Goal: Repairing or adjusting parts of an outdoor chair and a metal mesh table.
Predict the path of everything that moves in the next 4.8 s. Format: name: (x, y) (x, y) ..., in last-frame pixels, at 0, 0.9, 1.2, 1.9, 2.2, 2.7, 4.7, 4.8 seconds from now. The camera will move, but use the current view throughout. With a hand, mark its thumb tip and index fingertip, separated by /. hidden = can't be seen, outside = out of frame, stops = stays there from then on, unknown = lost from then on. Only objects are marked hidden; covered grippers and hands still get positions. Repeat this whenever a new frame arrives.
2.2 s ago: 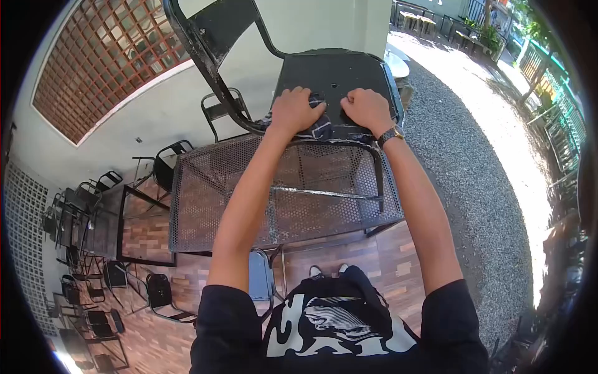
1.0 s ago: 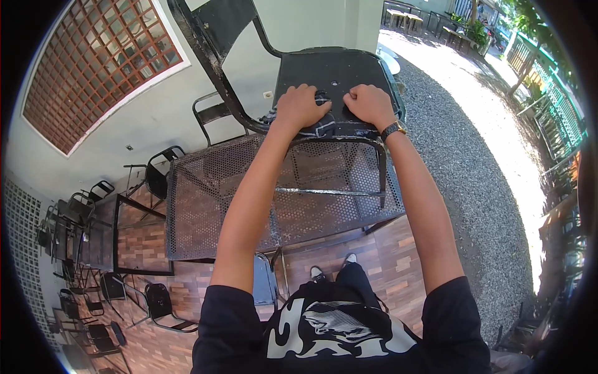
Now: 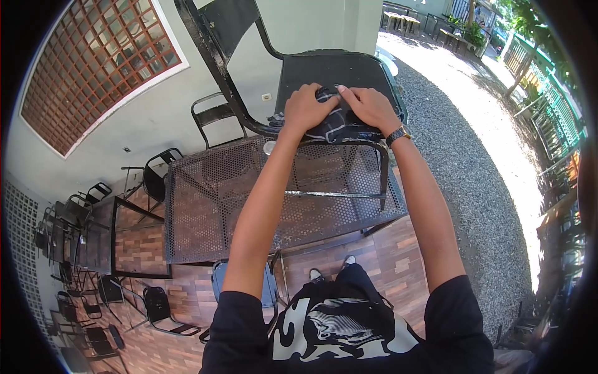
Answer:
dark checkered cloth: (331, 117) (356, 117) (354, 109) (356, 118) (352, 114) stops
left hand: (338, 99)/(319, 89) (338, 74)/(334, 75) (335, 87)/(331, 82) (336, 89)/(327, 77) unknown
right hand: (345, 91)/(355, 102) (351, 97)/(355, 82) (354, 104)/(354, 89) (349, 117)/(360, 98) (353, 108)/(358, 94) (358, 103)/(359, 91) (355, 101)/(350, 94) (356, 105)/(350, 98)

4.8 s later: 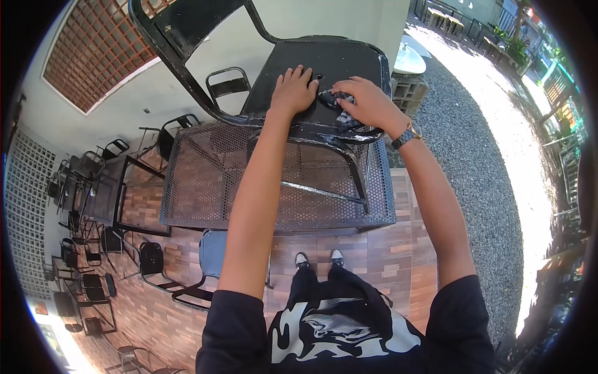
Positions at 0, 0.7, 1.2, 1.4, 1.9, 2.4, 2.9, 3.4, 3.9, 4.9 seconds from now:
dark checkered cloth: (340, 107) (342, 102) (342, 102) (344, 102) (343, 107) (342, 110) (343, 111) (337, 106) (331, 112) (339, 76)
left hand: (317, 82)/(309, 68) (311, 82)/(301, 82) (309, 83)/(301, 88) (309, 82)/(302, 87) (311, 82)/(304, 88) (309, 84)/(303, 89) (309, 82)/(303, 87) (308, 83)/(302, 88) (311, 85)/(304, 91) (318, 47)/(310, 53)
right hand: (342, 98)/(338, 89) (343, 94)/(341, 86) (338, 105)/(343, 91) (338, 100)/(345, 87) (340, 105)/(345, 92) (334, 114)/(345, 92) (337, 112)/(342, 95) (338, 106)/(341, 90) (325, 109)/(337, 89) (340, 68)/(347, 61)

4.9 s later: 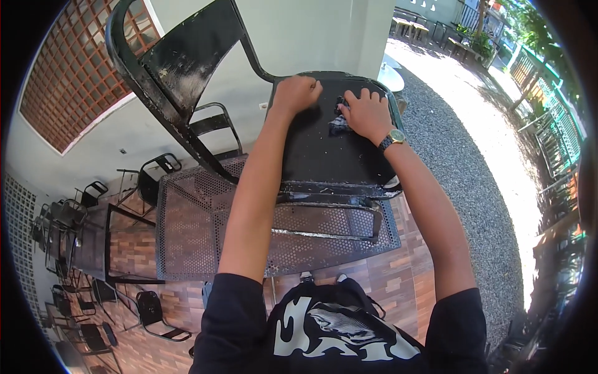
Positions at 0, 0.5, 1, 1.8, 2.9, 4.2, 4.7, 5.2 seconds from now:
dark checkered cloth: (340, 117) (336, 120) (339, 133) (342, 131) (349, 119) (340, 117) (338, 121) (355, 131)
left hand: (317, 87)/(307, 93) (326, 96)/(319, 100) (327, 92)/(320, 97) (325, 96)/(318, 101) (324, 97)/(317, 102) (322, 96)/(314, 102) (319, 99)/(310, 104) (310, 102)/(299, 103)
right hand: (341, 108)/(347, 99) (334, 110)/(339, 101) (336, 119)/(340, 113) (343, 121)/(347, 115) (345, 109)/(350, 101) (340, 109)/(337, 99) (336, 111)/(332, 99) (357, 125)/(351, 114)

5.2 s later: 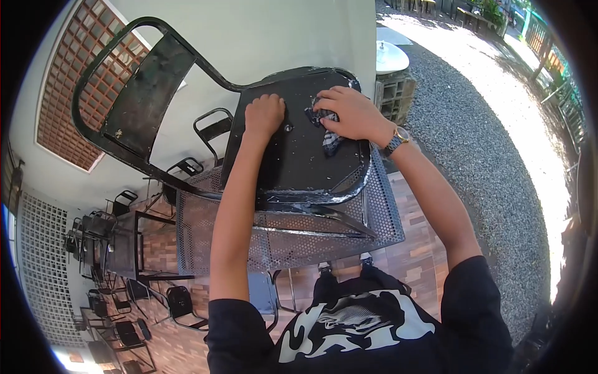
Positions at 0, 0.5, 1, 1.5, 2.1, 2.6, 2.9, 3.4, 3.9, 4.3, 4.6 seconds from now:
dark checkered cloth: (326, 126) (344, 118) (341, 121) (341, 140) (350, 136) (345, 135) (347, 136) (358, 199) (358, 216) (356, 219) (364, 204)
left hand: (285, 102)/(276, 104) (344, 148)/(316, 122) (336, 146)/(314, 120) (324, 144)/(319, 137) (313, 143)/(305, 139) (300, 149)/(292, 148) (293, 154)/(291, 155) (335, 197)/(318, 199) (340, 212)/(341, 215) (334, 219)/(334, 222) (349, 224)/(342, 239)
right hand: (327, 120)/(320, 109) (347, 112)/(351, 88) (345, 122)/(349, 98) (347, 129)/(350, 116) (352, 124)/(350, 112) (349, 127)/(345, 112) (348, 129)/(342, 114) (355, 191)/(350, 179) (355, 213)/(348, 206) (353, 221)/(346, 214) (359, 195)/(349, 189)

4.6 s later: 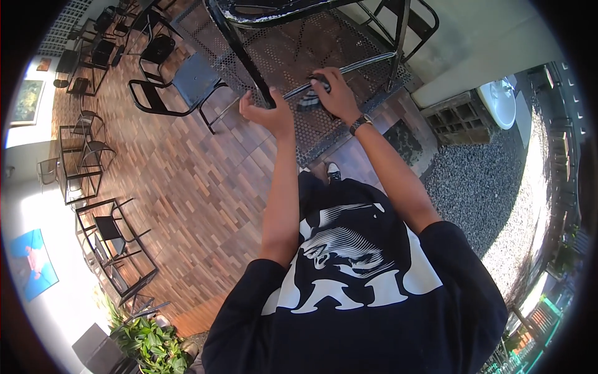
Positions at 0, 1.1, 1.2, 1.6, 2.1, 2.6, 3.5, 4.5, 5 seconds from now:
dark checkered cloth: (313, 94) (358, 79) (349, 81) (350, 78) (349, 81) (356, 73) (364, 60) (369, 57) (369, 58)
left hand: (277, 87)/(260, 90) (358, 89)/(350, 84) (349, 90)/(343, 85) (345, 73)/(349, 73) (343, 71)/(348, 75) (348, 61)/(356, 66) (353, 79)/(344, 76) stops
right hand: (318, 83)/(320, 72) (374, 92)/(372, 78) (372, 96)/(369, 86) (367, 95)/(362, 88) (359, 102)/(357, 81) (370, 96)/(360, 67) (374, 74)/(366, 49) (378, 72)/(374, 48) (379, 72)/(374, 47)

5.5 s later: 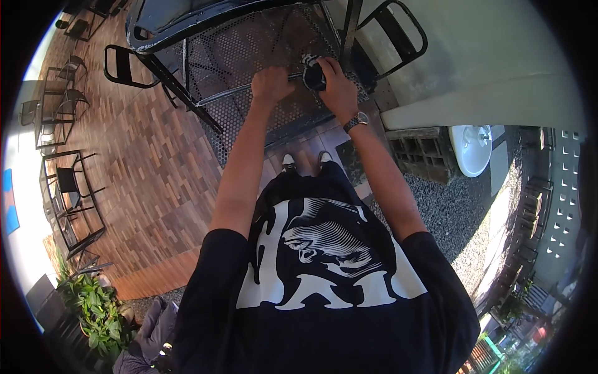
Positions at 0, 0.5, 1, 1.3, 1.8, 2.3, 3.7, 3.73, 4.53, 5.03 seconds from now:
dark checkered cloth: (313, 72) (308, 75) (298, 79) (311, 77) (303, 80) (303, 81) (294, 77) (289, 79) (291, 85) (288, 87)
left hand: (288, 85)/(281, 81) (287, 84)/(276, 81) (283, 86)/(271, 83) (289, 85)/(275, 83) (285, 84)/(276, 83) (287, 85)/(278, 83) (267, 88)/(258, 87) stops
right hand: (323, 88)/(320, 60) (319, 88)/(314, 63) (313, 88)/(306, 65) (324, 90)/(318, 65) (315, 94)/(307, 69) (319, 95)/(312, 62) (301, 89)/(298, 65) (297, 91)/(294, 67) (304, 100)/(292, 80) (306, 96)/(290, 84)

